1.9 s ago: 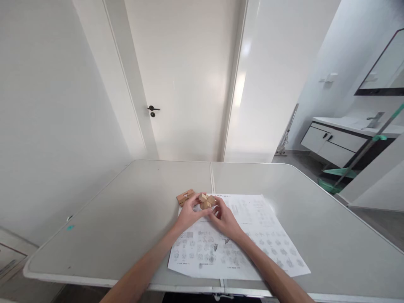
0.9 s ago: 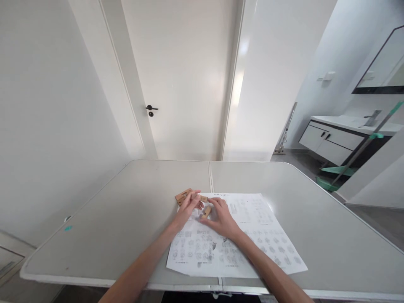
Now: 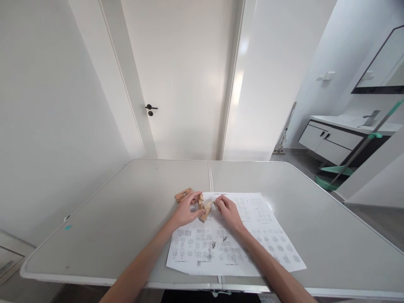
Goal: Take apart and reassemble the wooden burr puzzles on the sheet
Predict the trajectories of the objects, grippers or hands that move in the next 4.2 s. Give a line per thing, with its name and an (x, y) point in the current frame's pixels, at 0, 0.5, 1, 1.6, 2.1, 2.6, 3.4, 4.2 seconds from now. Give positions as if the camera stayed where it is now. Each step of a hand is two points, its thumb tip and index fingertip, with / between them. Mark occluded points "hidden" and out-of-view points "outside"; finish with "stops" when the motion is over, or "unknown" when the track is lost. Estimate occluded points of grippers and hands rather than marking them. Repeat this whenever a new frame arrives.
left hand: (205, 210)/(204, 195) (201, 216)/(206, 200) (209, 231)/(210, 203) (207, 221)/(212, 205) (205, 213)/(207, 202) (181, 189)/(184, 186) (175, 190)/(176, 190) (176, 191)/(177, 191)
right hand: (219, 201)/(219, 208) (213, 207)/(212, 210) (209, 205)/(211, 209) (210, 204)/(208, 207) (208, 207)/(205, 210) (215, 202)/(215, 207) (216, 205)/(224, 212) (216, 205)/(223, 213)

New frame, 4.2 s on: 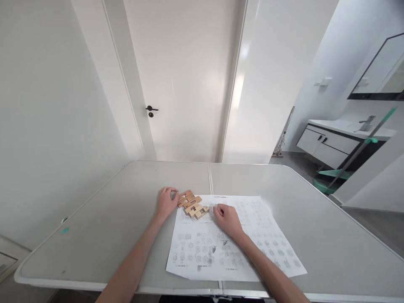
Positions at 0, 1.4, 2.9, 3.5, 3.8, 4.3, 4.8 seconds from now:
dark wooden cross puzzle: (188, 199) (204, 199) (205, 195) (263, 196) stops
dark slotted wooden puzzle piece: hidden hidden hidden hidden hidden (212, 186) (216, 197)
left hand: (177, 193)/(178, 193) (191, 197)/(187, 196) (187, 197)/(181, 196) (219, 195)/(214, 191) (225, 192)/(220, 192) (214, 183)/(214, 191) (222, 203)/(220, 205)
right hand: (216, 208)/(225, 216) (216, 209)/(223, 217) (215, 210)/(224, 216) (227, 195)/(218, 190) (225, 191)/(221, 190) (231, 188)/(228, 193) (227, 191)/(230, 197)

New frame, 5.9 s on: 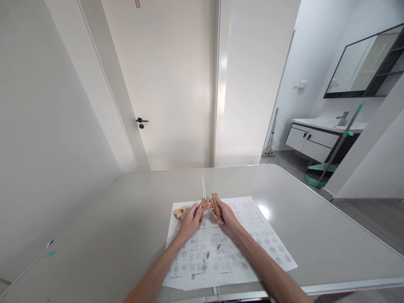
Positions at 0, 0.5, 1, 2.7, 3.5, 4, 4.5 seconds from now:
dark wooden cross puzzle: (216, 205) (223, 200) (208, 207) (203, 203) (203, 203) (201, 203) (205, 205)
dark slotted wooden puzzle piece: (204, 205) (216, 230) (210, 233) stops
left hand: (203, 206)/(203, 215) (219, 229)/(211, 233) (215, 217)/(211, 226) unknown
right hand: (217, 196)/(211, 204) (224, 193)/(219, 199) (213, 200)/(204, 204) (207, 207)/(207, 213) stops

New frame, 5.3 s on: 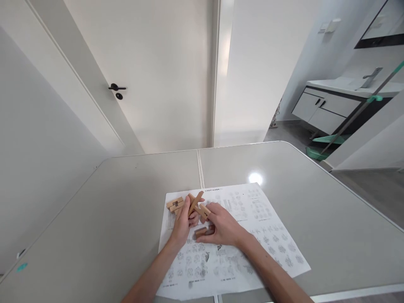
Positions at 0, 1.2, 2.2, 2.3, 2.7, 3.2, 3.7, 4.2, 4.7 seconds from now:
dark wooden cross puzzle: (196, 205) (201, 208) (209, 220) (209, 221) (211, 223) (206, 218) (203, 224) (201, 228) (225, 183)
dark slotted wooden puzzle piece: (203, 233) (226, 189) (216, 209) (217, 210) (217, 216) (206, 212) (200, 224) (197, 229) hidden
left hand: (188, 196)/(204, 200) (196, 199)/(204, 209) (206, 206)/(208, 217) (206, 206)/(207, 219) (208, 208)/(206, 220) (200, 203)/(204, 213) (200, 204)/(207, 214) (201, 205)/(204, 219) (177, 189)/(185, 195)
right hand: (197, 240)/(203, 225) (227, 188)/(225, 195) (218, 208)/(211, 207) (218, 207)/(211, 208) (218, 206)/(211, 208) (214, 207)/(208, 207) (211, 218)/(211, 218) (210, 229)/(211, 227) (228, 189)/(224, 195)

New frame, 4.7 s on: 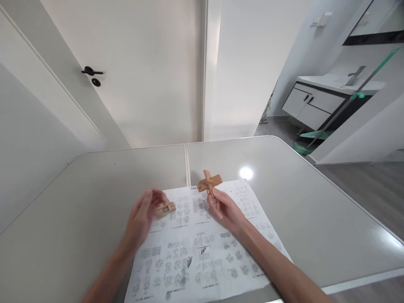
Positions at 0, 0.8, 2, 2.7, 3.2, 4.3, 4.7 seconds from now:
light wooden burr puzzle: (165, 209) (165, 209) (172, 217) (193, 209) (195, 211) (191, 212) (190, 212)
dark wooden cross puzzle: (210, 183) (233, 179) stops
left hand: (153, 192)/(164, 197) (164, 216)/(160, 199) (180, 228)/(176, 204) (194, 222)/(193, 202) (194, 222)/(197, 203) (203, 229)/(195, 210) (201, 227)/(192, 210)
right hand: (213, 189)/(209, 196) (221, 183)/(220, 189) (201, 247)/(192, 214) (191, 222)/(196, 209) (193, 223)/(198, 212) (199, 208)/(199, 208) (199, 206)/(198, 206)

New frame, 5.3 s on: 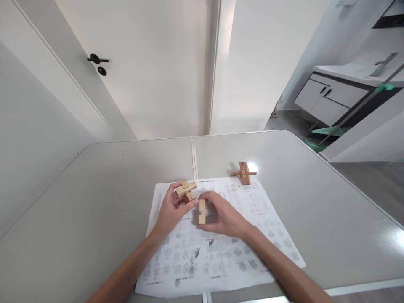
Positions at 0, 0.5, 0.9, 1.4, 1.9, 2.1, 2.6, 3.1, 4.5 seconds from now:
light wooden burr puzzle: (186, 190) (195, 199) (197, 201) (198, 202) (194, 202) (197, 205) (200, 207) (194, 203) (215, 181)
light notched wooden puzzle piece: (202, 211) (205, 200) (203, 202) (202, 203) hidden hidden hidden hidden hidden
left hand: (196, 199)/(187, 187) (204, 211)/(198, 196) (203, 214)/(201, 200) (202, 215)/(201, 200) (202, 214)/(193, 195) (202, 216)/(197, 196) (200, 217)/(201, 198) (202, 216)/(196, 196) (193, 202)/(193, 185)
right hand: (199, 227)/(199, 203) (206, 207)/(203, 190) (204, 210)/(199, 193) (207, 210)/(199, 193) (206, 203)/(202, 184) (206, 202)/(197, 194) (205, 212)/(199, 198) (205, 199)/(201, 199) (218, 182)/(216, 189)

